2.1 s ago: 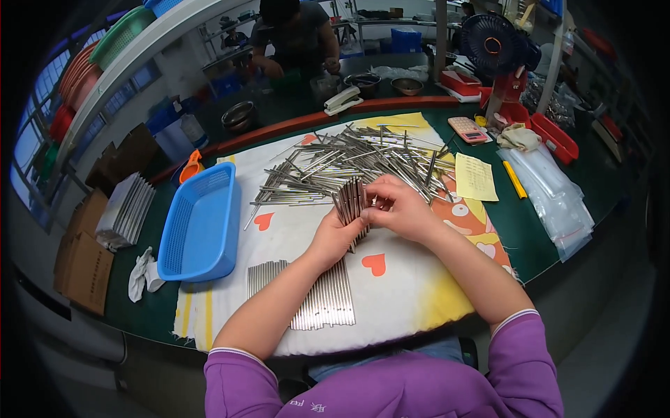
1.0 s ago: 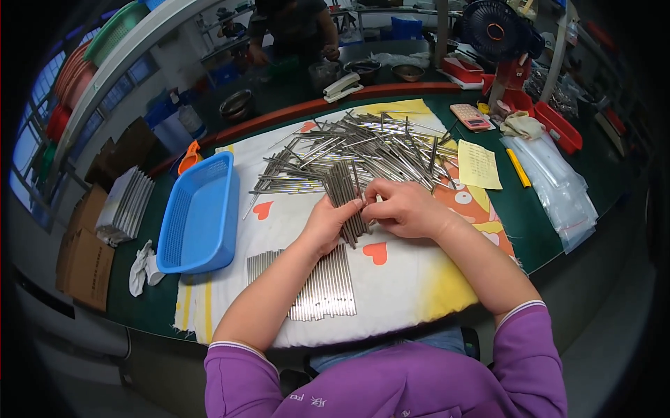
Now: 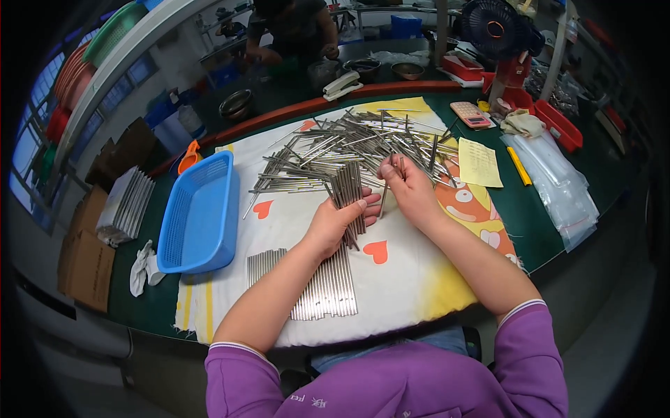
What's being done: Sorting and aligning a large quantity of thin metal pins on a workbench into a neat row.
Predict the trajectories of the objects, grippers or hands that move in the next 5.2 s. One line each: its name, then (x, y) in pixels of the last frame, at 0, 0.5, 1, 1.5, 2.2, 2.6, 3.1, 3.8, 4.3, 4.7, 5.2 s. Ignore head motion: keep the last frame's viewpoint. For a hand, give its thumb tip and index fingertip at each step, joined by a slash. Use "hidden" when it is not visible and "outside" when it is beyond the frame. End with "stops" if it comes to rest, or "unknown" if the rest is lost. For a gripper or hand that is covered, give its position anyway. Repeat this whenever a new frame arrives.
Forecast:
bundle of thin metal pins: (349, 198) (343, 200) (345, 201) (350, 204) (351, 205) (347, 205) (345, 210) (350, 216) (340, 214) (343, 220) (347, 206)
bundle of thin metal pins: (385, 190) (373, 230) (400, 194) (389, 192) (389, 186) (398, 191) (391, 188) (389, 183) (377, 219) (389, 217) (388, 194)
left hand: (364, 200)/(368, 189) (353, 196)/(363, 193) (361, 200)/(367, 188) (367, 204)/(369, 191) (368, 202)/(375, 189) (365, 202)/(372, 192) (360, 204)/(367, 186) (366, 201)/(378, 190) (339, 186)/(366, 173) (344, 187)/(372, 179) (360, 203)/(370, 196)
right hand: (384, 167)/(381, 170) (375, 225)/(366, 222) (379, 172)/(379, 173) (375, 171)/(366, 173) (365, 181)/(366, 180) (373, 175)/(362, 174) (379, 172)/(378, 174) (373, 174)/(376, 171) (372, 221)/(359, 205) (375, 227)/(369, 216) (373, 180)/(376, 178)

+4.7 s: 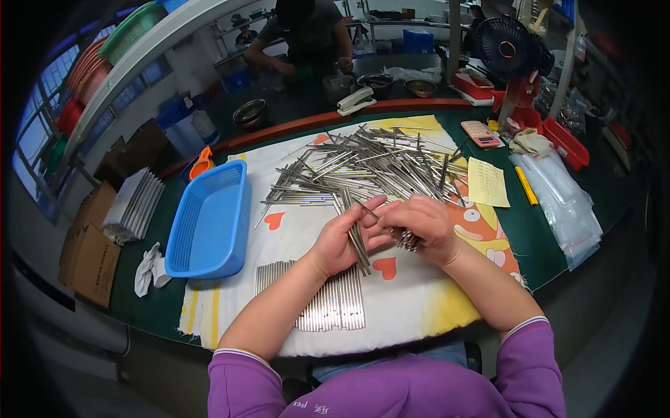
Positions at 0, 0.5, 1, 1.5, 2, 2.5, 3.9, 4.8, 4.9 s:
bundle of thin metal pins: (354, 234) (358, 220) (366, 224) (364, 224) (357, 224) (351, 228) hidden hidden hidden
bundle of thin metal pins: (401, 233) (399, 211) (407, 214) (399, 212) (409, 207) (396, 246) (376, 281) (392, 280) (392, 280)
left hand: (357, 201)/(384, 195) (372, 218)/(381, 211) (379, 221)/(390, 217) (373, 214)/(384, 219) (360, 199)/(382, 196) (355, 197)/(381, 192) (311, 285)/(308, 250) (394, 351)/(403, 313) (393, 349)/(403, 312)
right hand: (387, 243)/(381, 232) (385, 196)/(388, 194) (379, 200)/(377, 196) (376, 205)/(375, 200) (393, 195)/(396, 191) (383, 250)/(375, 240) (377, 284)/(361, 286) (436, 342)/(391, 283) (432, 334)/(394, 277)

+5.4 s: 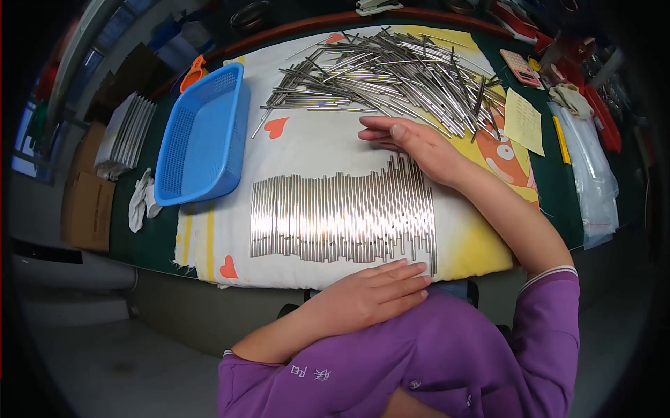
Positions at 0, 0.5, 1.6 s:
left hand: (397, 306)/(423, 290) (429, 281)/(451, 254) (429, 286)/(443, 263)
right hand: (392, 130)/(367, 117) (394, 120)/(352, 144) (404, 115)/(354, 155)

